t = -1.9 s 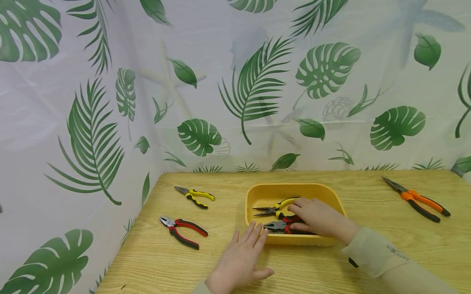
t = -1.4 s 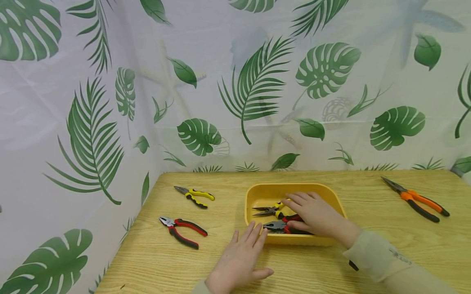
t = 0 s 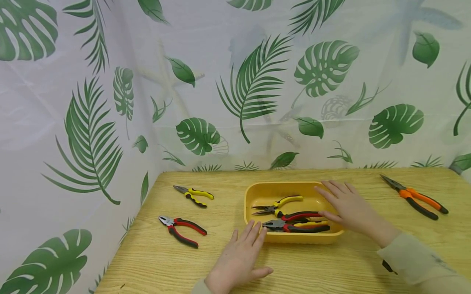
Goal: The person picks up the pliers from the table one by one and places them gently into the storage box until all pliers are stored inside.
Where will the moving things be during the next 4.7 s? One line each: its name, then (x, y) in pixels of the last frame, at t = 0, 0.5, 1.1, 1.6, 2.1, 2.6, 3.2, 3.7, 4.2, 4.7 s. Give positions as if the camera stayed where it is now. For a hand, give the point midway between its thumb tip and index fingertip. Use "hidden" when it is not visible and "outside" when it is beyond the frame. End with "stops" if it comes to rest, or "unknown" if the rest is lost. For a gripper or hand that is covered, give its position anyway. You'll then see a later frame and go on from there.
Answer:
orange and black long-nose pliers: (410, 194) (410, 194) (410, 194) (410, 194) (410, 194) (410, 193) (409, 193) (408, 195) (404, 201) (398, 206)
right hand: (317, 196) (337, 191) (355, 188) (367, 186) (378, 194) (385, 198) (384, 203) (381, 207) (376, 214) (372, 220)

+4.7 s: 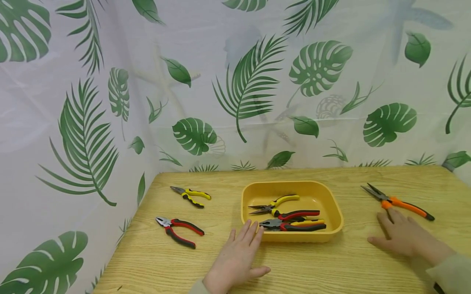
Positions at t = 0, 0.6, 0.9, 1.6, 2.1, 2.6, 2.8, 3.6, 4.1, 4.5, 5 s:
orange and black long-nose pliers: (392, 203) (391, 204) (390, 206) (390, 208) (389, 208) (388, 207) (385, 208) (369, 213) stops
right hand: (368, 218) (370, 213) (375, 203) (378, 200) (379, 201) (378, 202) (375, 203) (358, 206) (356, 204) (359, 208) (360, 208)

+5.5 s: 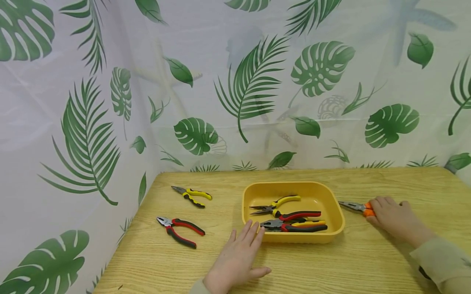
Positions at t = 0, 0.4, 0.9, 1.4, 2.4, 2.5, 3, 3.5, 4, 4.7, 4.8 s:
orange and black long-nose pliers: (373, 211) (377, 205) (374, 199) (355, 192) (307, 184) (303, 185) (296, 188) (290, 190) (283, 196) (280, 200) (281, 201)
right hand: (364, 206) (368, 203) (364, 197) (346, 189) (304, 183) (301, 184) (293, 188) (290, 191) (284, 195) (281, 198) (282, 198)

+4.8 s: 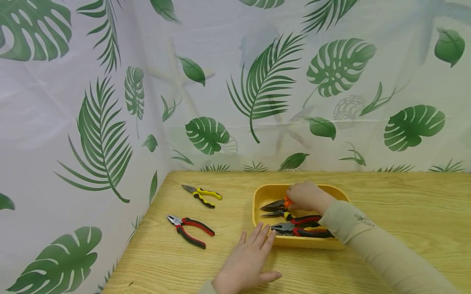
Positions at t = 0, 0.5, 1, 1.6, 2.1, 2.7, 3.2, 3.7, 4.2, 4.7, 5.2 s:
right hand: (293, 201) (295, 203) (296, 203) (297, 203) (296, 203) (293, 199) (298, 201) (309, 210) (322, 223) (328, 231) (334, 240)

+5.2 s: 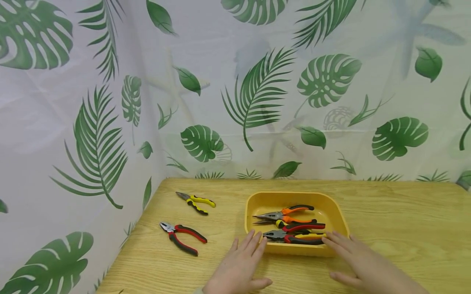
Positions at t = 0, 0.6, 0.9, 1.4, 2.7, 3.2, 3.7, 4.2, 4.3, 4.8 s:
right hand: (324, 246) (327, 255) stops

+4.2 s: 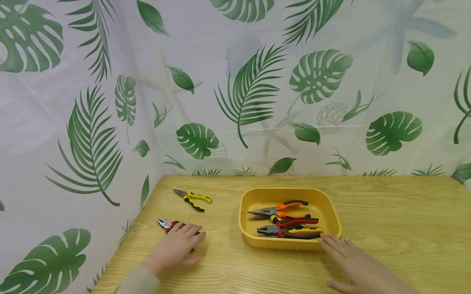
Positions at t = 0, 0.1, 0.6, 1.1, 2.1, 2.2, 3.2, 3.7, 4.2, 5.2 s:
left hand: (214, 238) (211, 237) (208, 235) (211, 234) (212, 232) stops

